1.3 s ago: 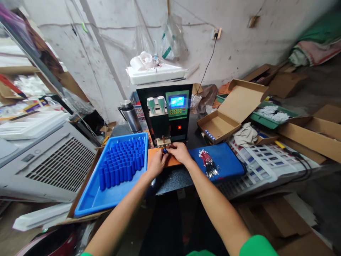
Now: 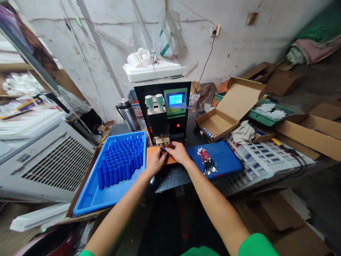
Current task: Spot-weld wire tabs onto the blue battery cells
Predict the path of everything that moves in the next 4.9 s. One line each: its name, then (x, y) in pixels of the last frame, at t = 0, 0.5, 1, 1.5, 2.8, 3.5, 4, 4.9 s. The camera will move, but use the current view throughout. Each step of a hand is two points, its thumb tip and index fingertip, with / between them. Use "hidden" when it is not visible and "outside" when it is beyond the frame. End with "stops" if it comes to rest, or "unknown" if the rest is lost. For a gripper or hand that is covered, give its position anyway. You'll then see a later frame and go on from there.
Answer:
blue battery cell: (163, 150) (169, 150) (210, 118) hidden hidden hidden hidden hidden
red and black wire with tabs: hidden hidden hidden hidden (202, 136) (186, 144) (169, 157) (168, 167)
left hand: (167, 152)/(167, 150) (168, 155)/(167, 154) (170, 155)/(170, 154) (171, 155)/(171, 153) (172, 155)/(173, 154) (181, 159)/(179, 155) (166, 163)/(168, 164) (136, 169)/(138, 160)
right hand: (165, 148)/(165, 148) (166, 152)/(166, 151) (206, 118)/(205, 118) (201, 119)/(201, 126) (202, 133)/(201, 135) (186, 139)/(186, 141) (170, 156)/(170, 155) (168, 167)/(169, 170)

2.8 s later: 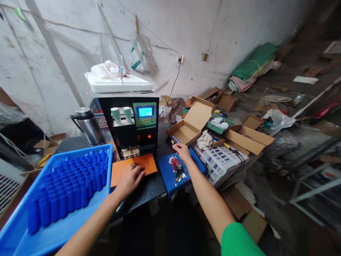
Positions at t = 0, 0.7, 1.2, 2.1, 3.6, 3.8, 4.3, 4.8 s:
red and black wire with tabs: (174, 148) (157, 157) (140, 173) (139, 185) (142, 168) (142, 168) (140, 163) (139, 161)
left hand: (144, 171)/(145, 169) (152, 173)/(151, 170) (137, 180)/(139, 181) (97, 196)/(101, 183) (139, 168)/(138, 164) stops
right hand: (173, 145)/(173, 147) (157, 153)/(157, 155) (141, 171)/(141, 170) (138, 185)/(140, 188) (143, 164)/(144, 167) (143, 164)/(145, 166) (142, 161)/(142, 163) (139, 160)/(138, 162)

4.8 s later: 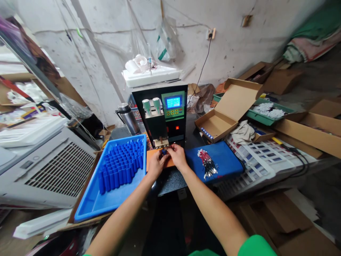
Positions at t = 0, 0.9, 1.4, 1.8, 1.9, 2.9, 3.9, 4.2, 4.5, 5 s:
red and black wire with tabs: (167, 148) (166, 148) (167, 148) (167, 149) (167, 149) (170, 152) (174, 153) (173, 152) stops
left hand: (168, 154)/(168, 151) (168, 155)/(168, 151) (168, 155)/(168, 151) (168, 155)/(168, 151) (168, 154)/(168, 151) (165, 162)/(165, 164) (168, 159)/(168, 153) (166, 152)/(166, 151) (167, 152)/(167, 152) (168, 154)/(168, 154)
right hand: (167, 147)/(167, 149) (166, 148)/(166, 151) (166, 148)/(166, 151) (167, 149)/(167, 150) (168, 149)/(168, 151) (170, 152)/(172, 156) (175, 149)/(176, 152) (174, 149)/(175, 153) (173, 150)/(175, 153) (171, 148)/(172, 151)

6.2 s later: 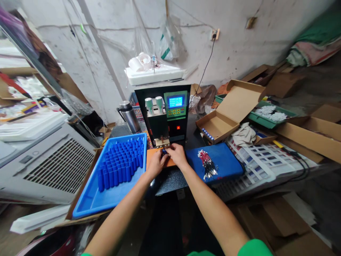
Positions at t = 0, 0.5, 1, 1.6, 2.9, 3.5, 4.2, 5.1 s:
blue battery cell: (164, 152) (164, 152) (164, 152) (172, 151) hidden hidden hidden hidden
red and black wire with tabs: hidden hidden hidden hidden hidden (204, 150) (201, 150) (167, 169)
left hand: (167, 154)/(168, 152) (167, 154)/(168, 152) (167, 154)/(168, 152) (170, 156)/(169, 155) (173, 156)/(173, 155) (174, 156)/(174, 156) (181, 160)/(183, 157) (169, 172)/(170, 176)

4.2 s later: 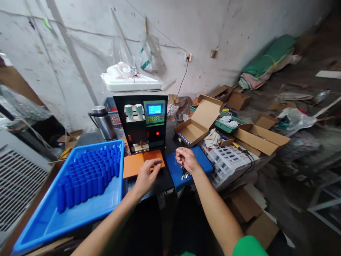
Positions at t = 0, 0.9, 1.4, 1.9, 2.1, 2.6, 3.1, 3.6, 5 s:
blue battery cell: hidden hidden hidden (104, 187) (129, 167) (142, 160) stops
red and black wire with tabs: (178, 154) (146, 176) (153, 184) (156, 183) (159, 175) (160, 166) (148, 156) (147, 155) (149, 160)
left hand: (161, 165)/(162, 162) (148, 179)/(150, 183) (99, 200)/(105, 182) (109, 188)/(108, 183) (131, 168)/(128, 163) (147, 162)/(146, 163) (148, 161)/(149, 159) stops
right hand: (177, 149)/(178, 152) (146, 176)/(147, 177) (152, 182)/(153, 185) (155, 179)/(157, 182) (159, 172)/(160, 176) (160, 163)/(161, 166) (149, 153)/(148, 157) (146, 154)/(146, 157) (148, 158)/(152, 163)

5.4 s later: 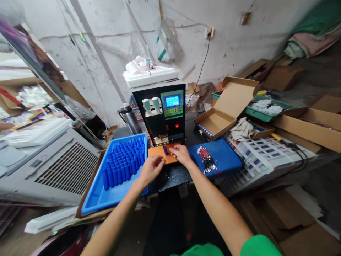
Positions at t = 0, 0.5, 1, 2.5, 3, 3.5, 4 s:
left hand: (164, 160)/(164, 159) (166, 157)/(168, 158) (169, 159)/(169, 150) (166, 152)/(167, 151) stops
right hand: (169, 148)/(172, 152) (168, 155)/(168, 155) (174, 148)/(175, 150) (166, 145)/(166, 148) (166, 146)/(166, 148) (166, 145)/(166, 148) (166, 148)/(167, 151)

